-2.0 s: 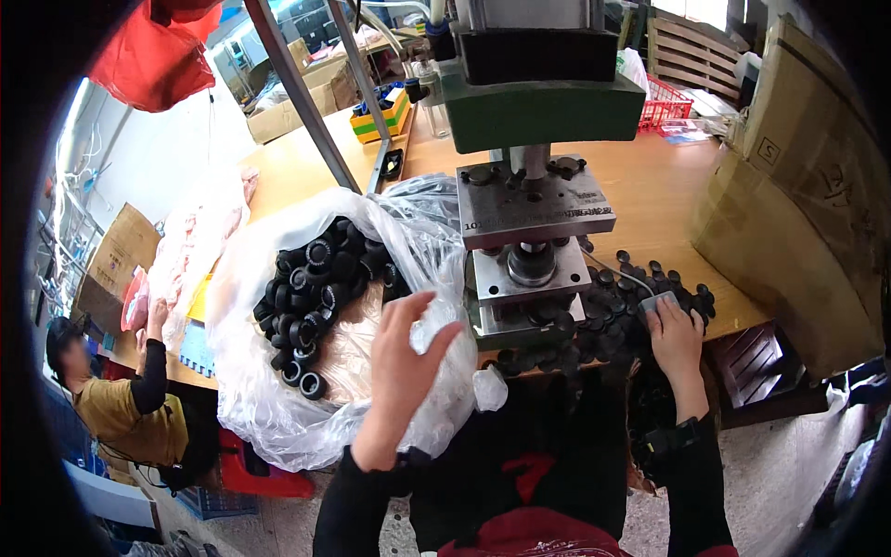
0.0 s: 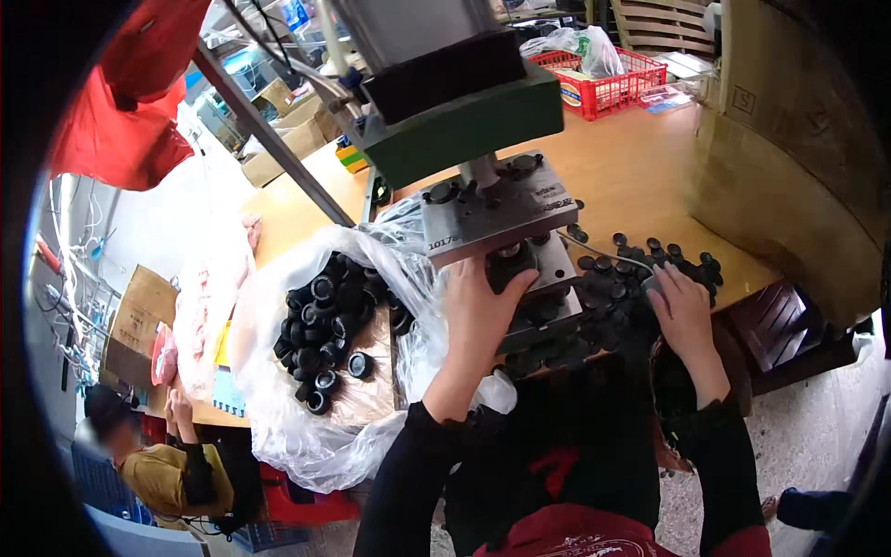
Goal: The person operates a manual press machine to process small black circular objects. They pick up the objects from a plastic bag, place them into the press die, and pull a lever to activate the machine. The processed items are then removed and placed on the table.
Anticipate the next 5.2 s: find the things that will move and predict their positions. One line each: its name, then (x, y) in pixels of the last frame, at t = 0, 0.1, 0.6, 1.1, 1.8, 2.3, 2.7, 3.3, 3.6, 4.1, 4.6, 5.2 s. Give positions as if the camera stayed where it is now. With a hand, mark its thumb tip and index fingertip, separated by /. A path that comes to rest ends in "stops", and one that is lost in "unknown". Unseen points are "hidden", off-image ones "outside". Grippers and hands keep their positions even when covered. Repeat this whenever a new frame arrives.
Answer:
black rubber toy tire: (510, 260) (508, 271) (508, 271) (529, 257) hidden hidden hidden hidden hidden hidden hidden hidden
black rubber toy tire: (359, 365) (359, 365) (366, 368) (441, 315) (491, 263) (512, 259) (501, 265) (518, 256) (525, 252) (536, 246) (504, 266) hidden
black rubber toy tire: hidden hidden hidden hidden hidden hidden hidden hidden (337, 330) (426, 329) (413, 367) (511, 267)
left hand: (531, 275)/(493, 243) (520, 291)/(479, 259) (379, 379)/(355, 359) (468, 340)/(439, 290) (510, 283)/(480, 247) (525, 276)/(502, 251) (534, 271)/(505, 244) (347, 375)/(339, 369) (346, 348)/(335, 337) (440, 357)/(419, 307) (427, 389)/(406, 343) (524, 284)/(498, 247)
right hand: (657, 298)/(664, 275) (647, 295)/(656, 275) (592, 308)/(601, 272) (525, 272)/(541, 235) (709, 361)/(719, 343) (706, 360)/(710, 347) (678, 310)/(683, 291) (657, 290)/(660, 264) (548, 269)/(564, 235) (547, 243)/(570, 214) (516, 271)/(535, 228) (701, 365)/(726, 334)

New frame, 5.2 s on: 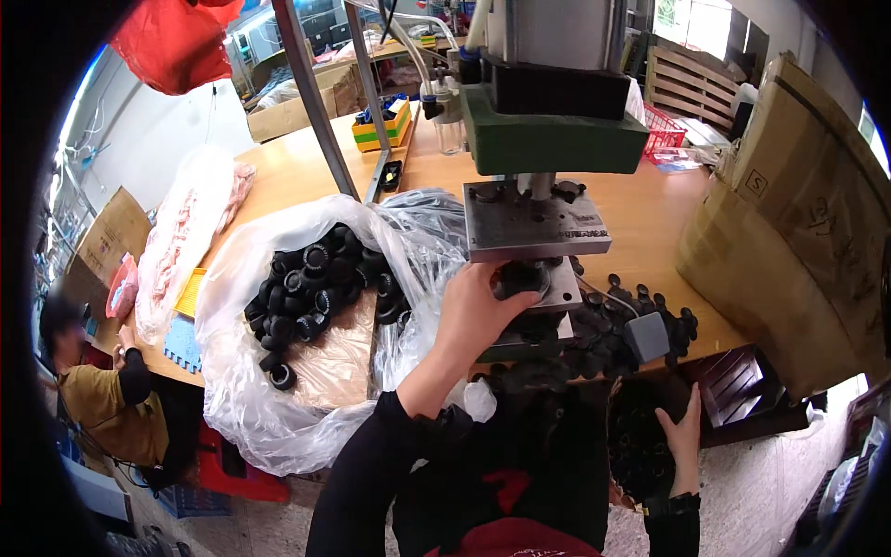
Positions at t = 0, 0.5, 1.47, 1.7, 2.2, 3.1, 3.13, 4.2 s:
black rubber toy tire: (522, 280) (526, 277) (542, 278) (544, 276) hidden hidden hidden hidden
black rubber toy tire: hidden hidden (387, 340) (482, 297) (522, 276) (532, 277) (532, 277) (578, 311)
left hand: (532, 298)/(513, 257) (537, 288)/(514, 256) (394, 363)/(377, 312) (489, 323)/(469, 276) (532, 291)/(507, 258) (509, 303)/(473, 266) (473, 302)/(441, 269) (510, 313)/(488, 264)
right hand: (664, 407)/(692, 383) (645, 342)/(656, 319) (521, 275)/(549, 252) (533, 289)/(559, 258) (664, 397)/(685, 372) (636, 338)/(647, 323) (639, 339)/(649, 323) (562, 324)/(588, 294)

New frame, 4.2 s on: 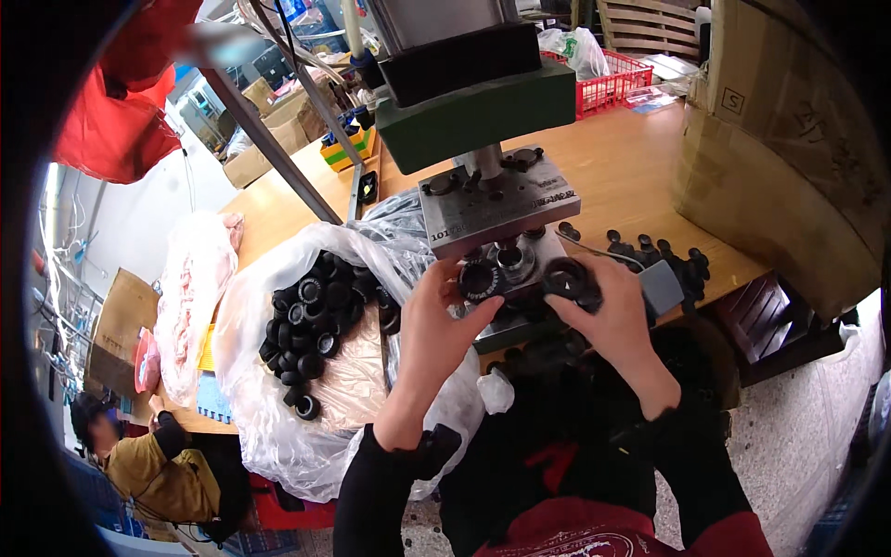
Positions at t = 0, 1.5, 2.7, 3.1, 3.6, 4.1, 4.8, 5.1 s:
black rubber toy tire: (479, 280) (503, 258) (509, 256) (558, 280) hidden hidden hidden hidden
black rubber toy tire: hidden hidden (354, 330) (470, 277) (501, 260) (511, 258) (511, 258) (520, 255)
black rubber toy tire: hidden hidden hidden hidden hidden hidden (384, 327) (451, 306)
left hand: (497, 301)/(463, 256) (523, 261)/(490, 235) (362, 352)/(348, 305) (486, 301)/(458, 260) (517, 273)/(483, 252) (391, 315)/(369, 295) (397, 344)/(367, 301) (465, 331)/(437, 275)
right hand: (555, 299)/(576, 260) (678, 328)/(682, 304) (503, 266)/(524, 232) (543, 300)/(565, 256) (685, 340)/(698, 309) (644, 298)/(654, 276) (513, 277)/(538, 230) (508, 274)/(530, 235)

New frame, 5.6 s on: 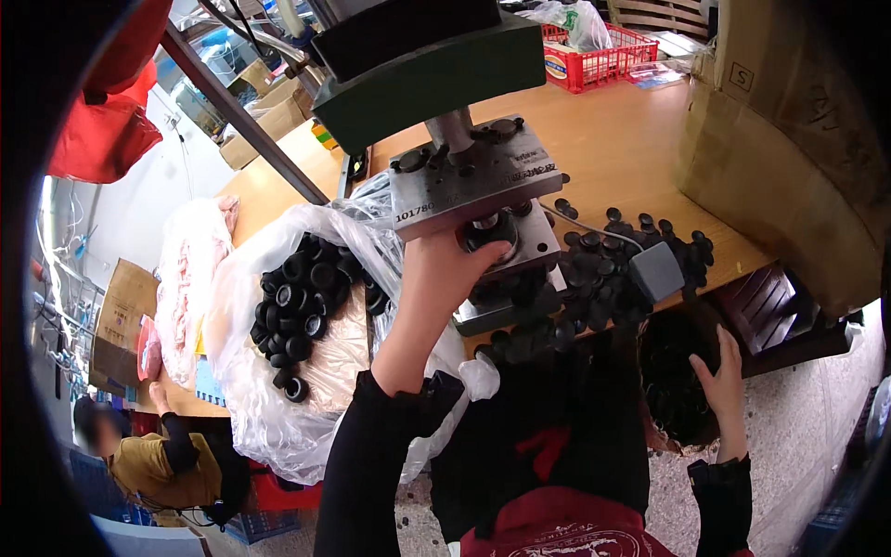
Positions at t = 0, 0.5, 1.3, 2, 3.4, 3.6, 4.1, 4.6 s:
black rubber toy tire: hidden hidden (352, 299) (484, 239) (496, 247) (496, 247) (489, 235) (681, 341)
black rubber toy tire: hidden hidden hidden hidden hidden hidden (413, 290) (480, 235)
left hand: (500, 247)/(474, 220) (424, 282)/(394, 261) (366, 317)/(340, 271) (498, 252)/(468, 218) (332, 311)/(320, 283) (330, 318)/(321, 289) (416, 319)/(390, 267) (483, 258)/(464, 220)
right hand: (694, 362)/(720, 327) (642, 273)/(650, 256) (482, 251)/(508, 197) (716, 356)/(731, 329) (651, 290)/(660, 257) (612, 298)/(618, 260) (475, 248)/(496, 206) (670, 357)/(697, 318)

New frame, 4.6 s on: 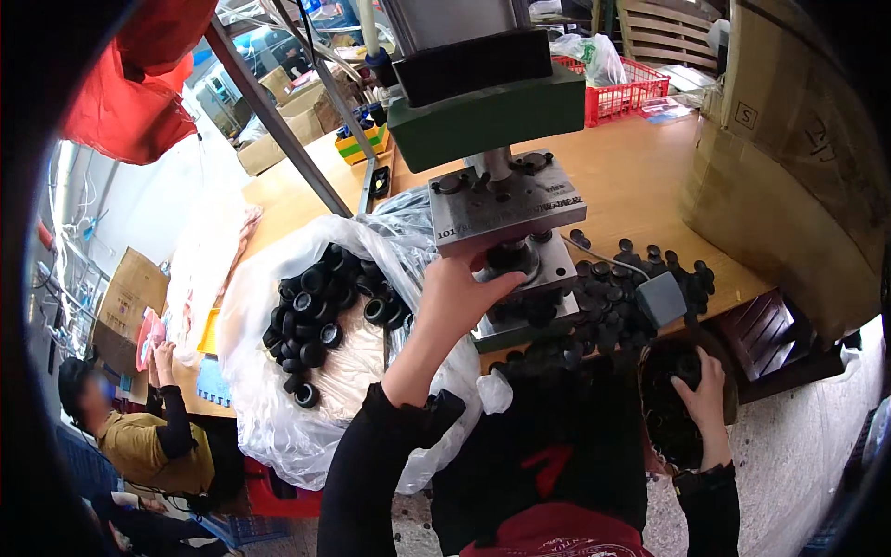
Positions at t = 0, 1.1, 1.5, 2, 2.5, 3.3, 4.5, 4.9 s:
black rubber toy tire: (507, 259) (523, 269) (528, 254) (679, 358) hidden hidden hidden hidden
black rubber toy tire: hidden hidden (390, 345) (512, 258) (509, 257) (495, 270) (659, 477) (647, 444)
left hand: (512, 279)/(496, 243) (336, 340)/(336, 323) (401, 370)/(384, 317) (516, 279)/(495, 248) (522, 274)/(498, 243) (517, 286)/(480, 239) (537, 449)/(537, 429) (557, 459)/(559, 442)
right hand: (673, 382)/(699, 346) (630, 318)/(634, 292) (505, 258)/(527, 227) (670, 372)/(695, 339) (664, 333)/(678, 304) (666, 326)/(674, 304) (656, 474)/(660, 469) (646, 441)/(650, 429)

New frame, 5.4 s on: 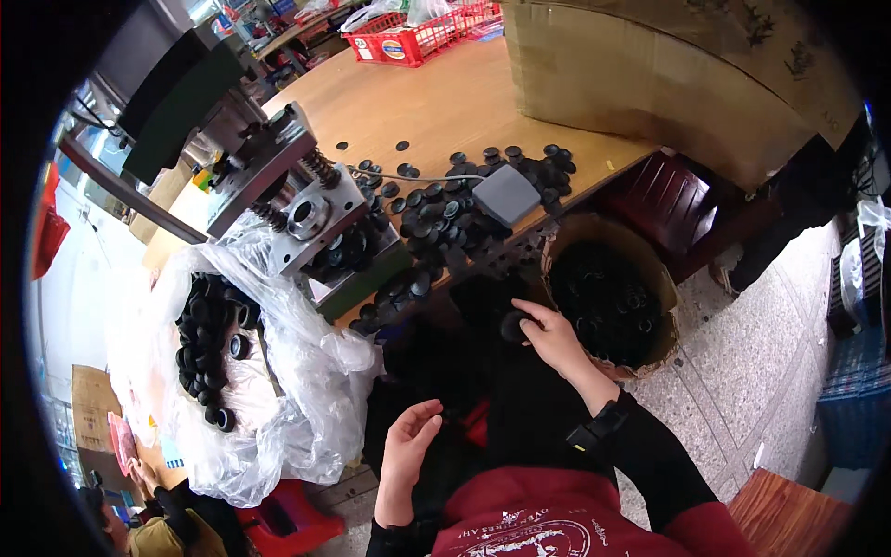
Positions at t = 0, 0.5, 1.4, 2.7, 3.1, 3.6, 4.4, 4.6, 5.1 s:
black rubber toy tire: (517, 327) (542, 176) (476, 154) stops
black rubber toy tire: (239, 347) (239, 347) (240, 344) (272, 355) (301, 231) (307, 219) (315, 217) stops
black rubber toy tire: (246, 316) (246, 316) (246, 316) (246, 316) (246, 316) (246, 316) (246, 316) (246, 316) (251, 342)
left hand: (439, 419)/(437, 402) (409, 428)/(408, 412) (246, 356)/(230, 344) (291, 375)/(268, 327) (318, 242)/(289, 220) (328, 219)/(307, 209) (292, 331)/(268, 315) (266, 355)/(252, 345) (261, 324)/(250, 324)
right hand: (523, 320)/(515, 301) (547, 171)/(550, 163) (542, 181)/(542, 175) (492, 278)/(486, 269) (508, 292)/(501, 283) (520, 280)/(513, 274) (504, 205)/(513, 182) (513, 207)/(519, 180) (535, 256)/(540, 228)

